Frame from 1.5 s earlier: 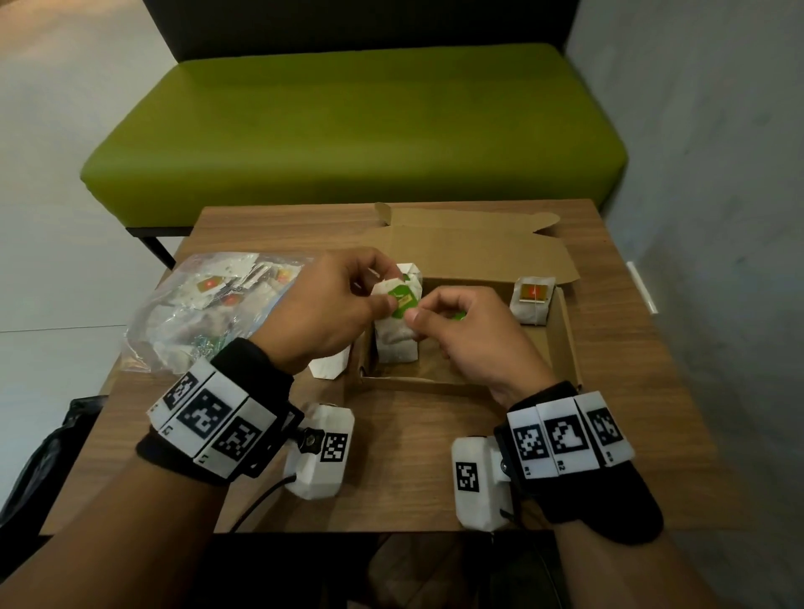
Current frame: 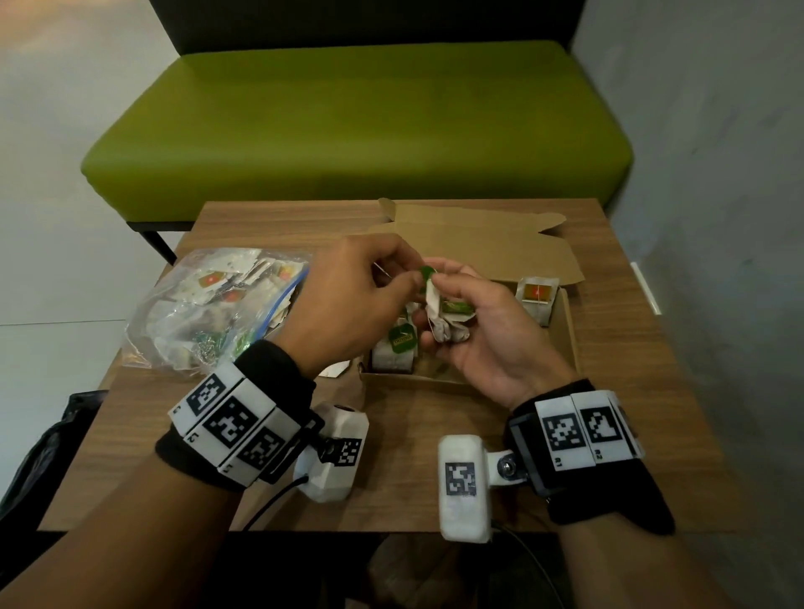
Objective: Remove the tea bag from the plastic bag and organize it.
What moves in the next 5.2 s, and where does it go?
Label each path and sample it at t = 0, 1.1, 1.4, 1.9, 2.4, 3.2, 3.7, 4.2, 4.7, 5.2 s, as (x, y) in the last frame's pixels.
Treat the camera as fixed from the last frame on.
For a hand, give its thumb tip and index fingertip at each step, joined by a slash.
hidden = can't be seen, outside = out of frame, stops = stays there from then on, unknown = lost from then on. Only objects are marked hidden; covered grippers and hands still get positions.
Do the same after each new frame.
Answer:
tea bag with green tag: (433, 299) (435, 269) (411, 266) (406, 291) (389, 341) (391, 352) (388, 349) (388, 354) stops
left hand: (419, 272)/(423, 274) (420, 249)/(417, 256) (411, 250)/(399, 265) (402, 291)/(397, 283) (386, 332)/(385, 328) (389, 348)/(394, 335) (387, 319)/(377, 287) (379, 323)/(369, 304) (382, 327)/(366, 307) (449, 298)/(433, 284)
right hand: (429, 277)/(414, 263) (445, 260)/(417, 266) (443, 249)/(423, 261) (410, 302)/(411, 301) (388, 359)/(403, 373) (390, 377)/(414, 376) (389, 359)/(401, 358) (398, 348)/(410, 349) (407, 308)/(421, 287) (512, 226)/(444, 232)

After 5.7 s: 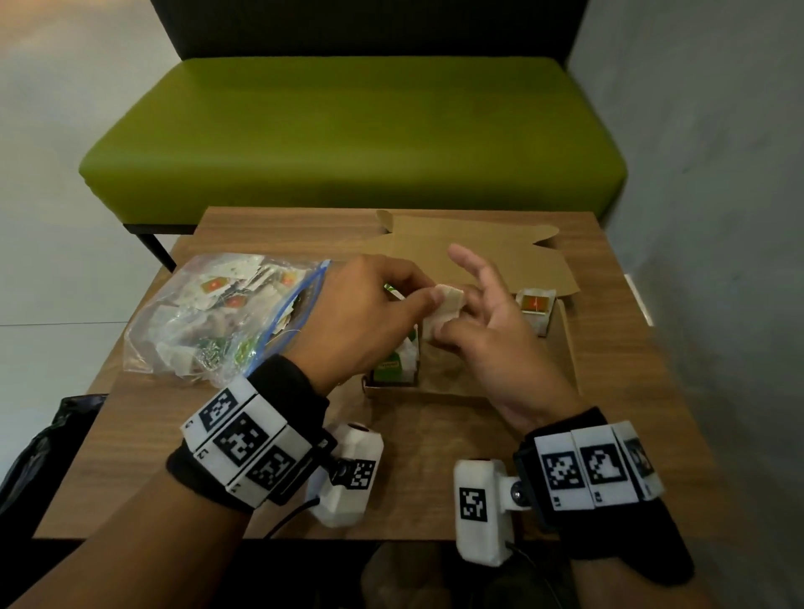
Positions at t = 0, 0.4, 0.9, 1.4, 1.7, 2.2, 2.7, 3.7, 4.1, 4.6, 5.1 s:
tea bag with green tag: (443, 310) (427, 286) (406, 242) (409, 246) (391, 234) (410, 287) (431, 302) (423, 273) (415, 276) (387, 356) (400, 364)
left hand: (440, 287)/(439, 303) (415, 262)/(418, 277) (387, 221)/(394, 236) (390, 222)/(401, 233) (371, 212)/(378, 223) (410, 256)/(415, 265) (421, 273)/(432, 295) (405, 233)/(414, 237) (417, 277)/(418, 262) (390, 352)/(387, 343) (400, 364)/(401, 352)
right hand: (427, 321)/(446, 246) (436, 286)/(435, 263) (447, 321)/(445, 282) (405, 298)/(391, 331) (395, 305)/(394, 327) (424, 256)/(407, 261) (443, 250)/(439, 241) (425, 265)/(431, 268) (428, 268)/(440, 278) (416, 361)/(400, 360) (420, 362)/(405, 367)

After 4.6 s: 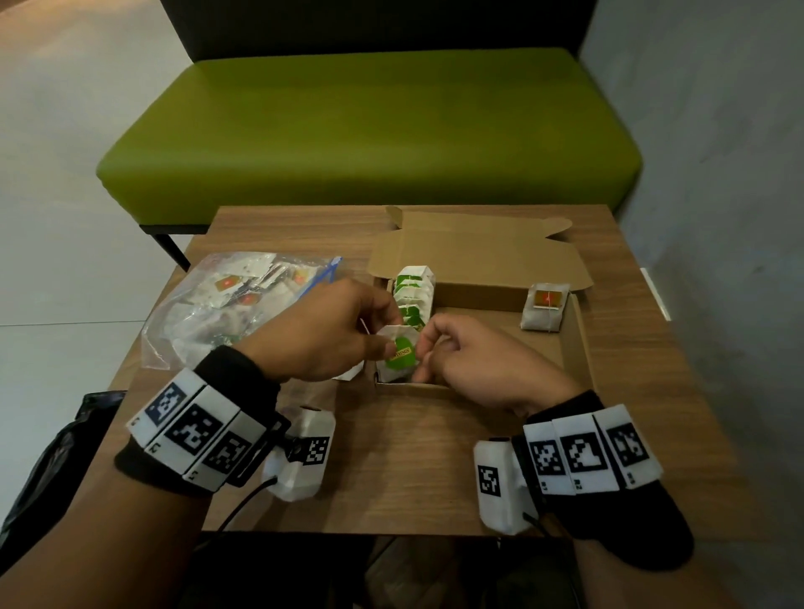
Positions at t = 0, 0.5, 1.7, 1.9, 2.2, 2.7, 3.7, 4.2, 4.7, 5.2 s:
tea bag with green tag: (350, 370) hidden (351, 355) (349, 357) (348, 263) (395, 253) (343, 204) (359, 238) (396, 265) (383, 258)
left hand: (401, 348)/(398, 339) (411, 360)/(412, 348) (356, 343)/(365, 317) (356, 335)/(361, 329) (357, 268)/(347, 265) (402, 261)/(404, 277) (355, 213)/(353, 230) (369, 243)/(364, 245) (394, 260)/(400, 278) (396, 262)/(392, 269)
right hand: (428, 357)/(411, 356) (431, 358)/(416, 363) (411, 321)/(422, 333) (414, 306)/(421, 317) (384, 284)/(403, 260) (405, 263)/(412, 242) (377, 290)/(367, 315) (386, 295)/(378, 283) (420, 236)/(417, 228) (426, 239)/(422, 233)

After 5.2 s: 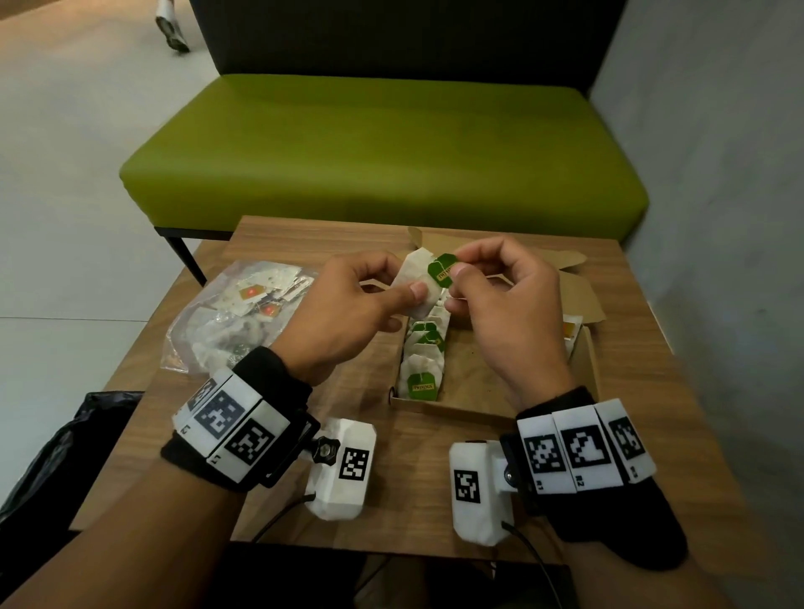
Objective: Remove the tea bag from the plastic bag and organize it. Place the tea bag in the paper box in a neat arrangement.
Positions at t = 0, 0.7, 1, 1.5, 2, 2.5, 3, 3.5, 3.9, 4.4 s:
tea bag with green tag: (421, 281) (432, 282) (431, 284) (430, 280) (424, 282) (471, 307) (470, 320) stops
clear zip bag of tea bags: (234, 315) (234, 315) (234, 315) (234, 315) (234, 315) (234, 315) (234, 315) (234, 315) (234, 315) (252, 330)
left hand: (426, 284)/(422, 291) (434, 289)/(436, 281) (437, 298)/(434, 274) (427, 275)/(428, 267) (430, 281)/(422, 265) (415, 309)/(402, 311) (421, 346)/(405, 329) (420, 345)/(402, 328) (395, 299)/(377, 305) (237, 297)/(210, 273)
right hand: (455, 264)/(454, 259) (456, 259)/(455, 248) (447, 262)/(453, 259) (443, 269)/(450, 270) (440, 267)/(446, 266) (482, 293)/(480, 291) (478, 310)/(487, 304) (477, 313)/(494, 307) (480, 280)/(486, 285) (303, 346)/(313, 354)

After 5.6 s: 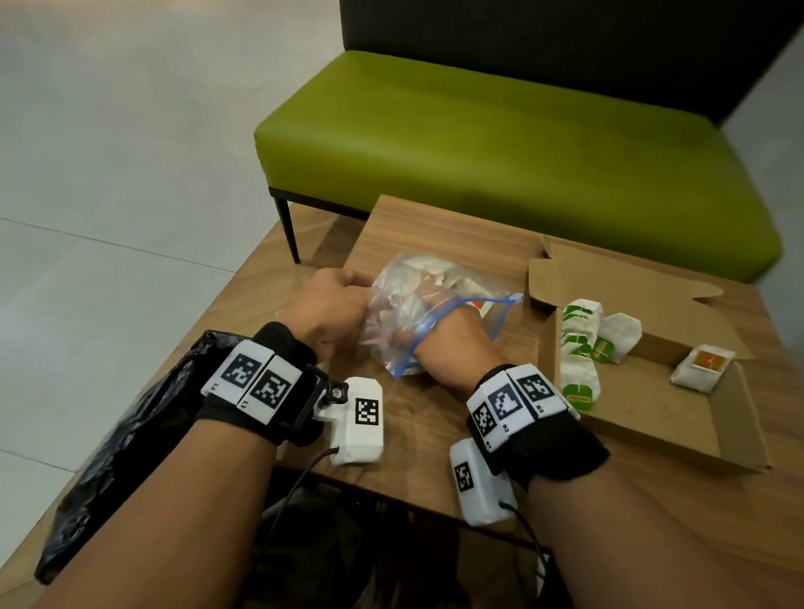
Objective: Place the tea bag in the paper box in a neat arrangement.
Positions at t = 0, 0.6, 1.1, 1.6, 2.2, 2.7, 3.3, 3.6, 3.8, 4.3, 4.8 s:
clear zip bag of tea bags: (427, 311) (430, 317) (421, 309) (462, 306) stops
bunch of tea bags: hidden hidden (467, 313) (559, 266) (705, 318) (721, 349) (747, 356) (735, 357) (751, 357) (760, 360) (767, 366)
tea bag with green tag: hidden hidden hidden hidden hidden (691, 336) (688, 320) (688, 318) (704, 310) (692, 310) (720, 320)
left hand: (377, 311)/(384, 291) (387, 319)/(373, 281) (366, 307)/(375, 299) (411, 256)/(403, 220) (712, 329)/(687, 297) (721, 339)/(719, 322) (691, 315)/(691, 305) (705, 302)/(680, 302) (665, 271)/(665, 279) (604, 276)/(618, 272) (637, 255)/(652, 251)
right hand: (404, 325)/(402, 336) (413, 354)/(403, 327) (442, 313)/(444, 306) (533, 254)/(534, 242) (676, 281)/(676, 284) (759, 304)/(659, 298) (700, 325)/(701, 309) (686, 320)/(693, 328) (700, 317)/(721, 325) (711, 322)/(732, 319) (716, 334)/(749, 324)

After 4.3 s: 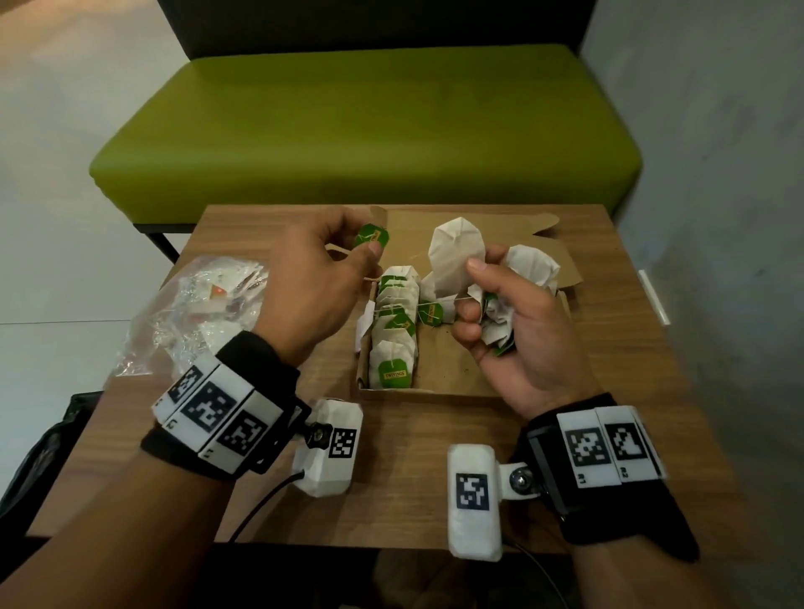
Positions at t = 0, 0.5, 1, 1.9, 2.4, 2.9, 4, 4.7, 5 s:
bunch of tea bags: (515, 293) (521, 297) (543, 291) (580, 277) (583, 280) (492, 288) (508, 276) (528, 266) (513, 270)
tea bag with green tag: (456, 255) (470, 260) (500, 244) (358, 146) (410, 213) (447, 235) (440, 300) (438, 310) (439, 301)
left hand: (377, 240)/(383, 233) (377, 211)/(385, 203) (451, 233)/(459, 225) (333, 131)/(351, 135) (395, 198)/(404, 209) (435, 222)/(446, 231) (438, 277)/(437, 305) (439, 289)/(438, 314) (437, 279)/(441, 301)
right hand: (464, 264)/(478, 256) (473, 275)/(491, 258) (510, 257)/(512, 245) (558, 221)/(552, 227) (552, 224)/(567, 237) (441, 287)/(427, 279) (448, 277)/(454, 269) (470, 261)/(462, 253) (453, 268)/(449, 261)

